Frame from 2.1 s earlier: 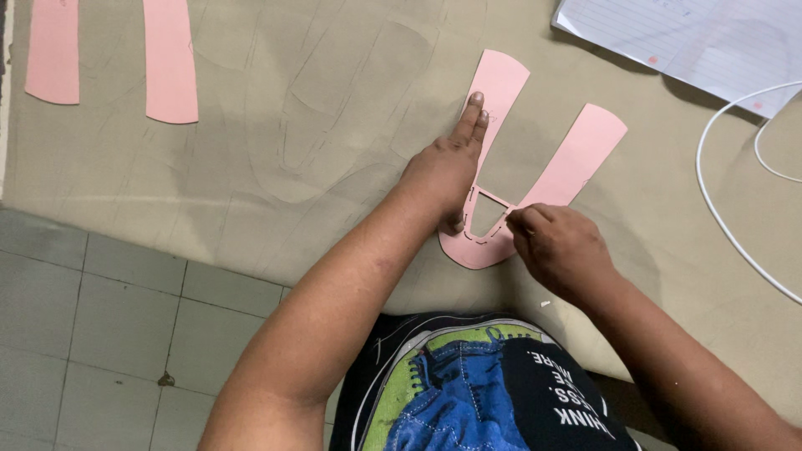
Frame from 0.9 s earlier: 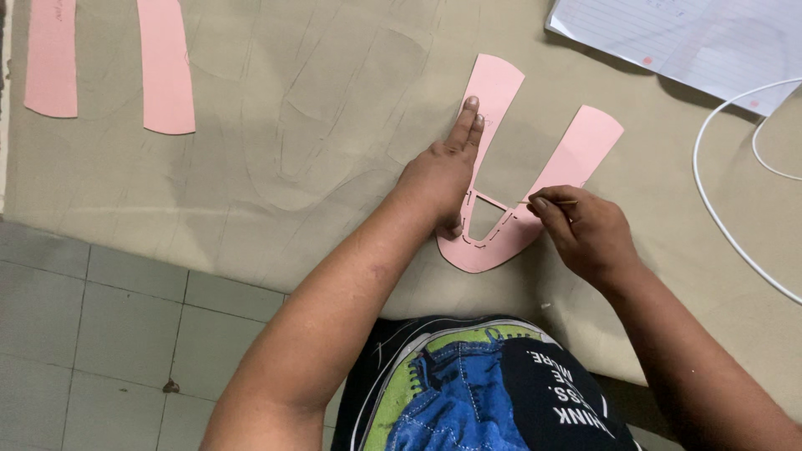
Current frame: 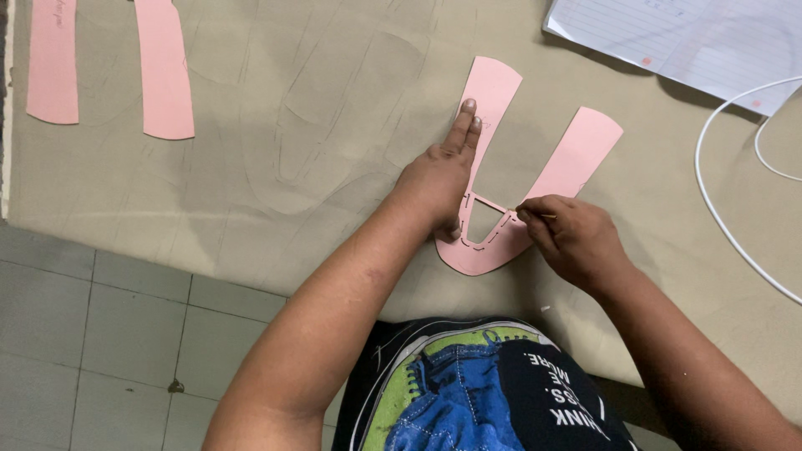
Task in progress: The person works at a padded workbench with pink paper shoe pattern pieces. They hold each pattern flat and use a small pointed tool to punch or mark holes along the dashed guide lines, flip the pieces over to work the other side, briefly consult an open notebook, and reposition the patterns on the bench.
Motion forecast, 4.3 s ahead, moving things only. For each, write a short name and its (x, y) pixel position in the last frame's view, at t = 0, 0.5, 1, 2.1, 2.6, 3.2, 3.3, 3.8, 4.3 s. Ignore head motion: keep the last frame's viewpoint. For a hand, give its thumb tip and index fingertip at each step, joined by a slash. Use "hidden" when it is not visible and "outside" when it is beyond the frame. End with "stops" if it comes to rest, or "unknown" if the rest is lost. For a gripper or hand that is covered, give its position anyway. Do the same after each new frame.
thin pointed marking tool: (533, 213) (538, 216) (538, 202) (573, 111) (592, 108) (615, 122) (616, 124) (599, 149) (576, 142)
left hand: (444, 240)/(471, 118) (442, 241)/(473, 116) (452, 216)/(465, 118) (456, 197)/(520, 167) (455, 209)/(515, 163) (450, 206)/(507, 159) (447, 203)/(507, 158) (476, 210)/(503, 158) (449, 190)/(522, 143)
right hand: (528, 218)/(527, 210) (532, 221)/(531, 214) (538, 206)/(540, 199) (564, 112)/(564, 114) (581, 104)/(585, 102) (604, 118)/(606, 118) (605, 124)/(606, 124) (588, 144)/(589, 142) (567, 142)/(569, 141)

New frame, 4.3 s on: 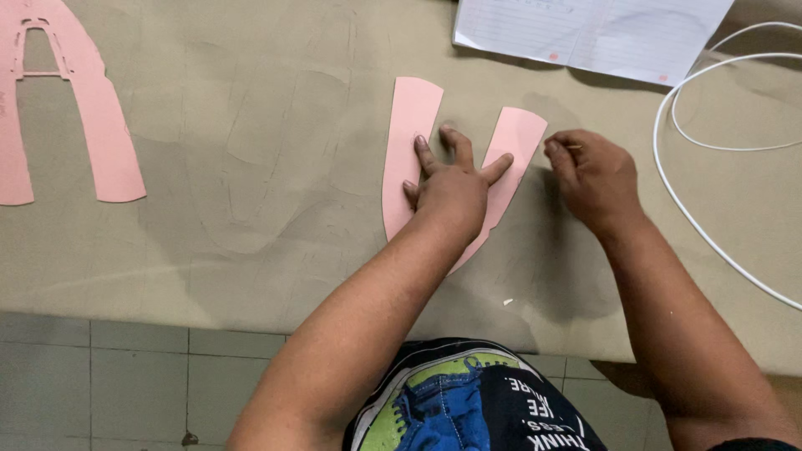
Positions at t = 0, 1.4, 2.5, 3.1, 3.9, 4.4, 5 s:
thin pointed marking tool: (560, 147) (508, 254) (475, 280) (424, 228) (427, 200) (421, 180) (496, 192)
left hand: (449, 212)/(510, 156) (455, 242)/(524, 154) (454, 233)/(527, 142) (410, 181)/(470, 129) (475, 245)/(480, 215) (476, 237)/(463, 210) (429, 245)/(406, 174)
right hand: (552, 148)/(553, 147) (503, 260)/(505, 255) (471, 285)/(470, 275) (420, 246)/(416, 234) (428, 209)/(422, 200) (417, 176)/(418, 172) (486, 193)/(480, 188)

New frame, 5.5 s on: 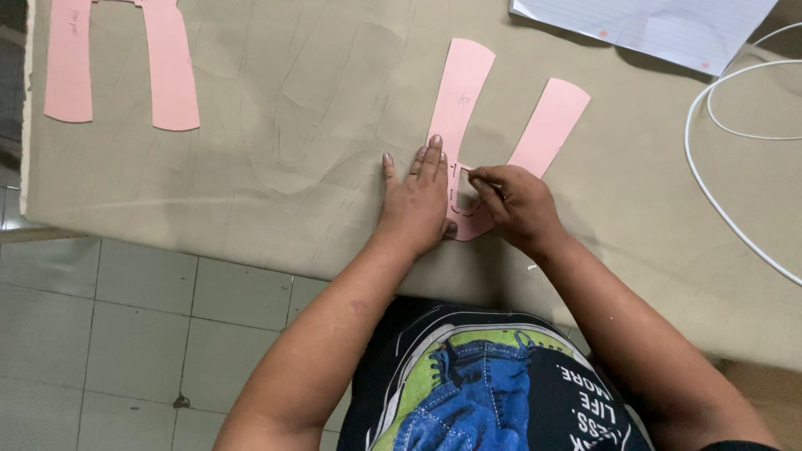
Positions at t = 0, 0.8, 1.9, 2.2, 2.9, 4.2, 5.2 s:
thin pointed marking tool: (484, 179) (490, 176) (476, 181) (471, 190) (482, 191) (492, 212) (516, 191)
right hand: (477, 184)/(475, 176) (488, 178)/(485, 172) (473, 186)/(474, 181) (469, 195)/(470, 192) (478, 198)/(473, 190) (490, 218)/(488, 210) (503, 191)/(504, 187)

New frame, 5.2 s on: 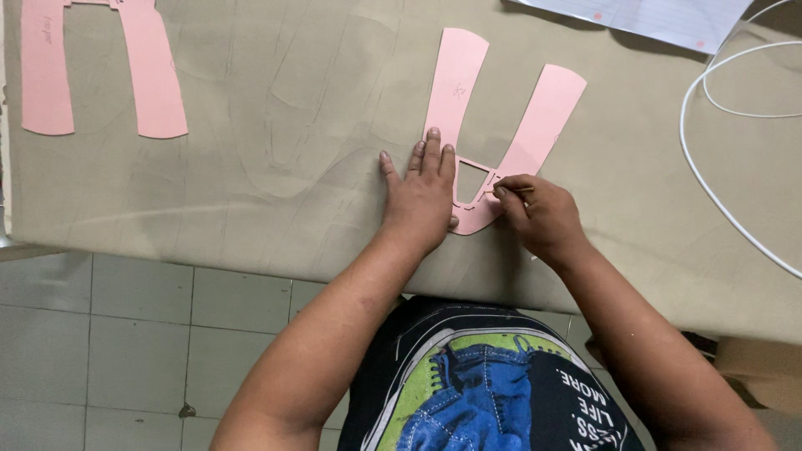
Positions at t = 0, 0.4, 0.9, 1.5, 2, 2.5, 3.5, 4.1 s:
thin pointed marking tool: (514, 190) (494, 193) (519, 173) (527, 169) (517, 181) (471, 154) (570, 178) (621, 91)
open lined notebook: (642, 16) (642, 16) (642, 16) (642, 16) (642, 16) (642, 16) (642, 16) outside
left hand: (453, 224)/(444, 145) (452, 223)/(443, 145) (450, 222)/(442, 144) (450, 222)/(439, 145) (446, 222)/(437, 145) (446, 220)/(430, 155) (448, 212)/(435, 146) outside
right hand: (500, 191)/(502, 186) (490, 196)/(492, 190) (505, 174)/(506, 170) (514, 173)/(510, 171) (504, 179)/(504, 175) (464, 156)/(461, 152) (559, 190)/(546, 175) (608, 93)/(599, 79)

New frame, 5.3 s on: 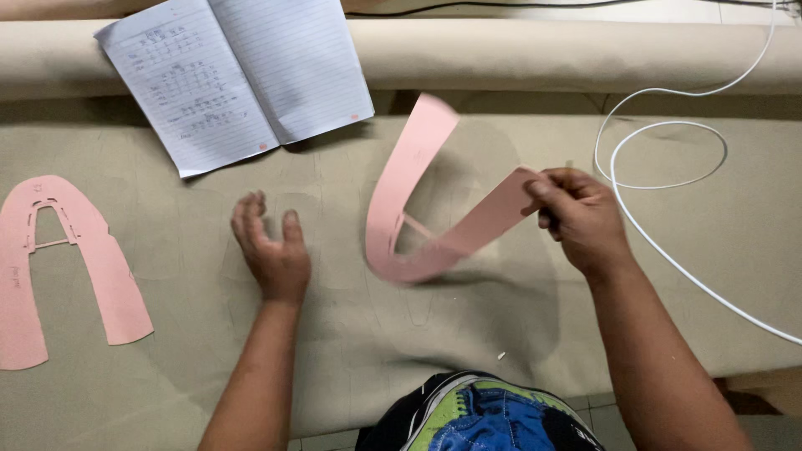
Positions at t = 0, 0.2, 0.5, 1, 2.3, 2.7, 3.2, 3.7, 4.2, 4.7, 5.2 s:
pink U-shaped shoe pattern: (474, 229) (502, 158) (510, 189) (500, 190) stops
thin pointed marking tool: (569, 168) (560, 199) (550, 239) (532, 233) (531, 232) (530, 235) (523, 231) (521, 234) (522, 237) (518, 245) (523, 247)
left hand: (291, 217)/(260, 195) (352, 256)/(338, 234) (400, 275)/(377, 235) (394, 262)/(384, 238) (414, 267)/(404, 235) (416, 267)/(399, 234) (430, 276)/(441, 249) (436, 269)/(422, 237) (405, 264)/(378, 234) stops
right hand: (537, 186)/(534, 186) (566, 234)/(565, 219) (522, 250)/(541, 228) (512, 242)/(518, 230) (510, 246)/(517, 236) (507, 245)/(515, 238) (502, 243)/(513, 236) (505, 242)/(512, 239) (507, 242)/(512, 238) (504, 269)/(513, 237) (509, 264)/(517, 237)

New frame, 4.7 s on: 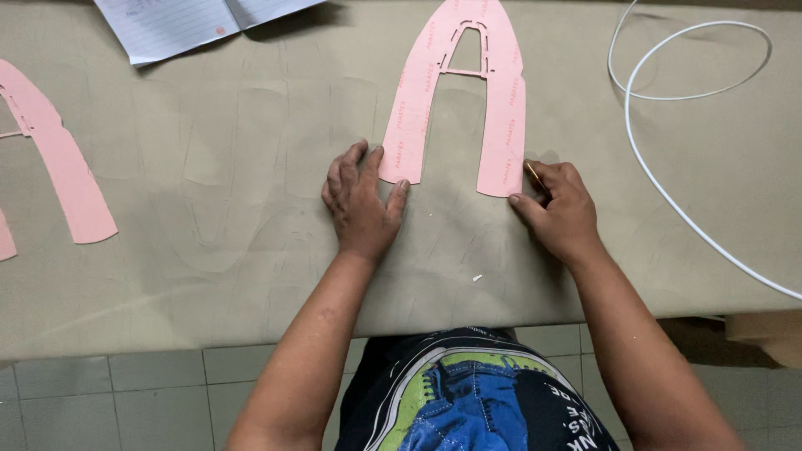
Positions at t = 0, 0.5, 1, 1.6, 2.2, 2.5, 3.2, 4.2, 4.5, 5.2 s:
thin pointed marking tool: (533, 173) (538, 175) (532, 177) (535, 175) (531, 179) (534, 179) (532, 179) (527, 179) (544, 153) (377, 166)
left hand: (406, 187)/(378, 151) (406, 188)/(379, 152) (406, 187)/(380, 153) (408, 190)/(369, 158) (409, 183)/(369, 156) (407, 185)/(378, 158) (413, 187)/(395, 152) (481, 187)/(439, 133) (487, 187)/(440, 128) (474, 171)/(460, 137)
right hand: (514, 200)/(528, 164) (520, 194)/(532, 164) (518, 195)/(528, 166) (515, 196)/(529, 166) (511, 199)/(525, 170) (513, 200)/(528, 169) (516, 198)/(526, 167) (517, 195)/(521, 171) (535, 168)/(533, 161) (377, 170)/(379, 170)

